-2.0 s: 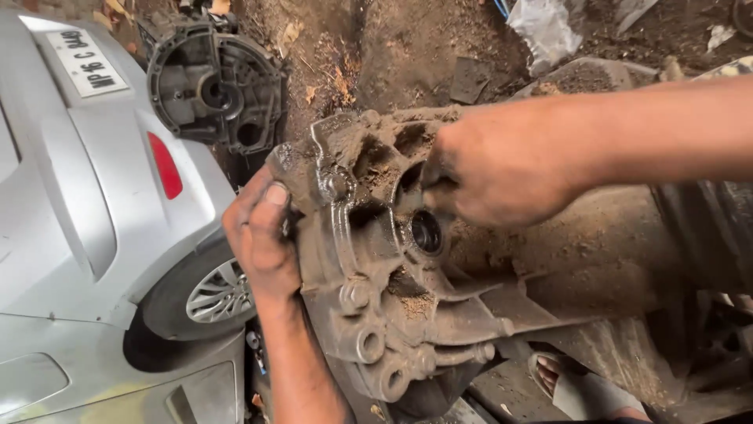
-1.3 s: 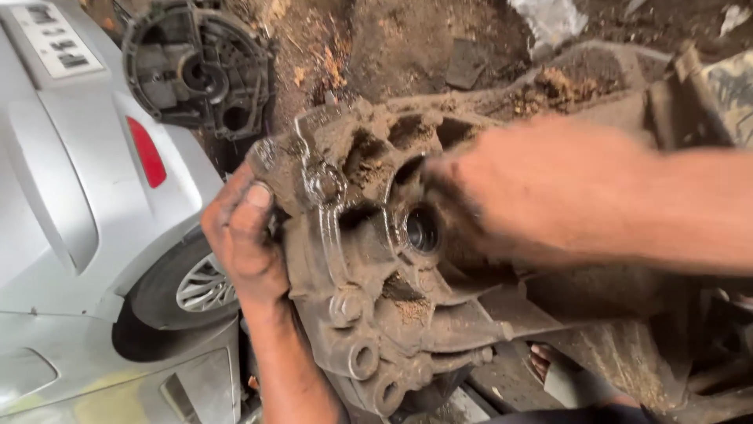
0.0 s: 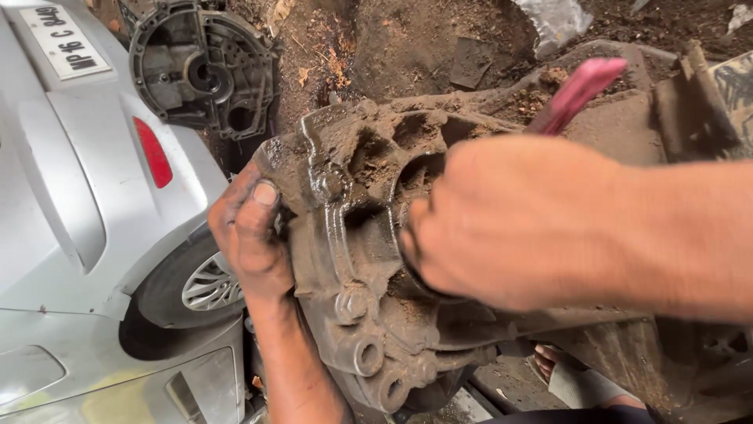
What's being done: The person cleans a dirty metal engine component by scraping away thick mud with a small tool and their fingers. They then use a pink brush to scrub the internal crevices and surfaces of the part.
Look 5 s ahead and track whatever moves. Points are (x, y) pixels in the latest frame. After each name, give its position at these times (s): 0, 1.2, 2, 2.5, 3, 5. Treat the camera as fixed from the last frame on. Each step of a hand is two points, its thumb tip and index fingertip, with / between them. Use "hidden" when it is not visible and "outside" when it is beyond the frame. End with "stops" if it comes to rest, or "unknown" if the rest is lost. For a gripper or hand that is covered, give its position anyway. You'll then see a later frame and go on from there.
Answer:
muddy metal gearbox housing: (476, 236) (473, 221) (465, 225) (464, 233) (462, 216) (452, 224)
pink-handled scraper tool: (524, 147) hidden (543, 225) (572, 208) (603, 191) hidden
left hand: (266, 191)/(280, 141) (266, 197)/(277, 156) (266, 191)/(275, 143) (264, 194)/(278, 147) (264, 192)/(281, 149) (275, 191)/(287, 171)
right hand: (477, 250)/(492, 222) (563, 262)/(591, 217) (532, 257)/(559, 228) (497, 253)/(525, 259) (530, 278)/(513, 243) (656, 73)/(614, 55)

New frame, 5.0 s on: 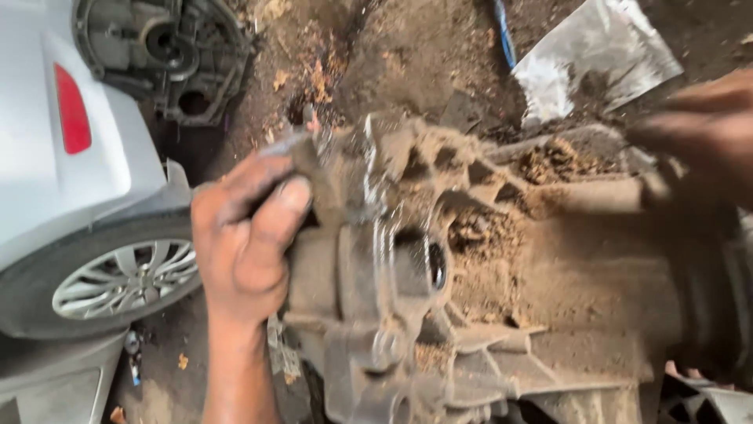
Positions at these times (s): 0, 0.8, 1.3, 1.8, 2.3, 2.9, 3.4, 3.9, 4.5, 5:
muddy metal gearbox housing: (494, 271) (496, 235) (500, 234) (497, 232) (494, 236) (497, 246) (481, 246) (430, 267) (419, 298) (432, 294)
pink-handled scraper tool: hidden hidden hidden (674, 137) (658, 121) (678, 147) (698, 174) hidden hidden hidden
left hand: (296, 192)/(302, 170) (295, 184)/(309, 165) (297, 185)/(310, 160) (295, 190)/(309, 163) (303, 182)/(308, 157) (294, 188)/(300, 146) (281, 196)/(291, 148) (304, 184)/(310, 159) (302, 202)/(302, 168) (298, 194)/(300, 150)
right hand: (646, 165)/(613, 140) (614, 112)/(574, 101) (642, 124)/(618, 123) (643, 159)/(616, 163) (638, 129)/(593, 124) (649, 143)/(608, 149) (659, 180)/(622, 159) unknown

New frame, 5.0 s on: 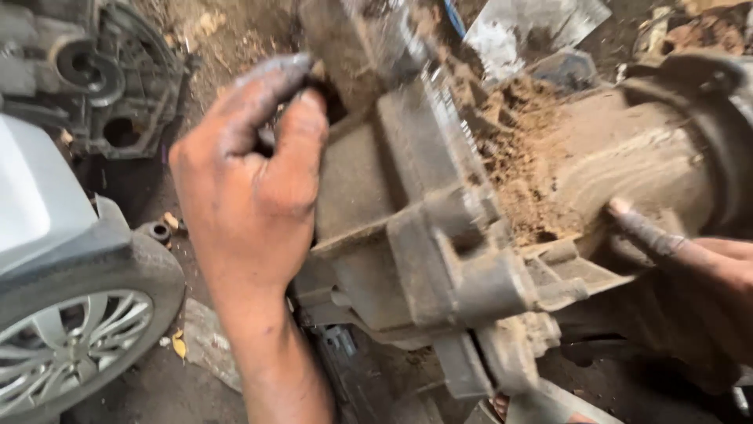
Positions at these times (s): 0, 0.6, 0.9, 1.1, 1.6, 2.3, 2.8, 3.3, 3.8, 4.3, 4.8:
muddy metal gearbox housing: (494, 200) (535, 199) (528, 202) (526, 214) (510, 213) (522, 196) (520, 204) (502, 197) (512, 200) (525, 197) (526, 203)
pink-handled scraper tool: hidden hidden (737, 231) hidden hidden hidden (746, 275) (736, 281) outside hidden hidden
left hand: (303, 101)/(291, 61) (310, 109)/(297, 71) (323, 118)/(314, 76) (315, 130)/(311, 89) (309, 122)/(307, 91) (303, 127)/(300, 97) (286, 127)/(303, 93) (279, 120)/(293, 99) (284, 119)/(302, 90) (299, 118)/(308, 76) (309, 134)/(306, 92)

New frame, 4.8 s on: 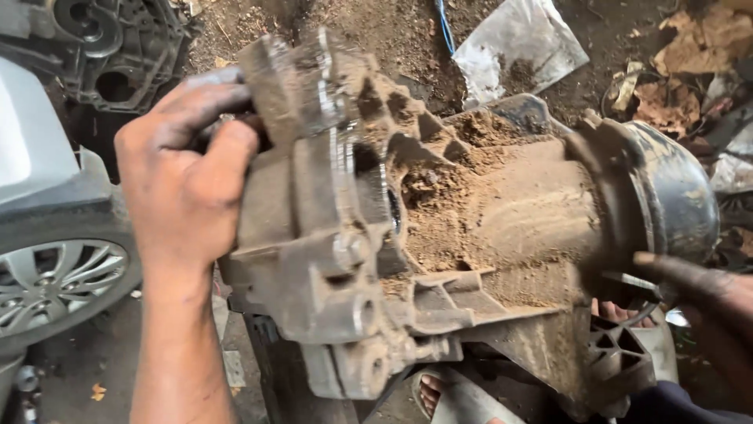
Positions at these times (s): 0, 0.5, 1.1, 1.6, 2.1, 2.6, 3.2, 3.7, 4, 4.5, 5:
muddy metal gearbox housing: (429, 218) (397, 225) (392, 232) (417, 212) (406, 219) (403, 234) stops
pink-handled scraper tool: hidden hidden hidden hidden outside hidden hidden (664, 219) (645, 227) (680, 224) (626, 212)
left hand: (237, 123)/(246, 85) (237, 116)/(240, 90) (238, 136)/(252, 120) (236, 134)/(233, 138) (222, 129)/(234, 112) (248, 107)/(258, 87) (235, 135)/(252, 100) (234, 143)/(254, 102) (248, 131)/(260, 95) (235, 140)/(255, 106) (245, 136)/(255, 102)

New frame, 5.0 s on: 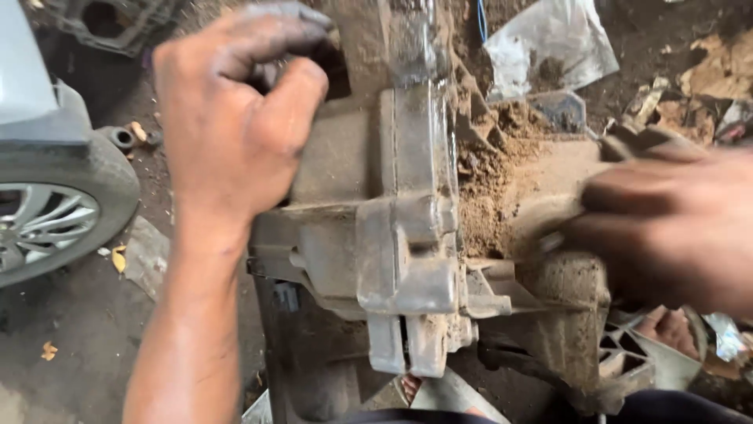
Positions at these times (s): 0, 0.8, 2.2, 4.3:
muddy metal gearbox housing: (453, 212) (457, 215) (465, 173) (465, 178)
pink-handled scraper tool: (653, 218) (603, 145) hidden hidden
left hand: (296, 69)/(309, 32) (293, 55)/(308, 33) (281, 74)/(296, 48) (302, 69)/(318, 53)
right hand: (585, 247)/(541, 231) (510, 204)/(499, 189) (616, 167)/(606, 173) (584, 245)/(558, 220)

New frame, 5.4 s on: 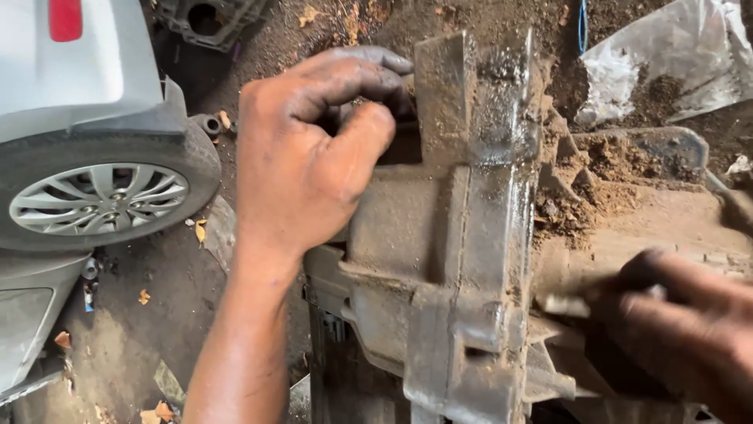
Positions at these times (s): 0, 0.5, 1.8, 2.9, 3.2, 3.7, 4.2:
muddy metal gearbox housing: (529, 241) (531, 250) (560, 249) (568, 255) stops
pink-handled scraper tool: (647, 312) (666, 335) hidden (621, 251) (604, 246) (652, 208) (641, 200)
right hand: (611, 324)/(591, 302) (632, 357)/(604, 326) (666, 326)/(550, 279) (624, 245)/(556, 211) (579, 238)/(564, 232) (602, 237)/(530, 200) (581, 239)/(532, 183)

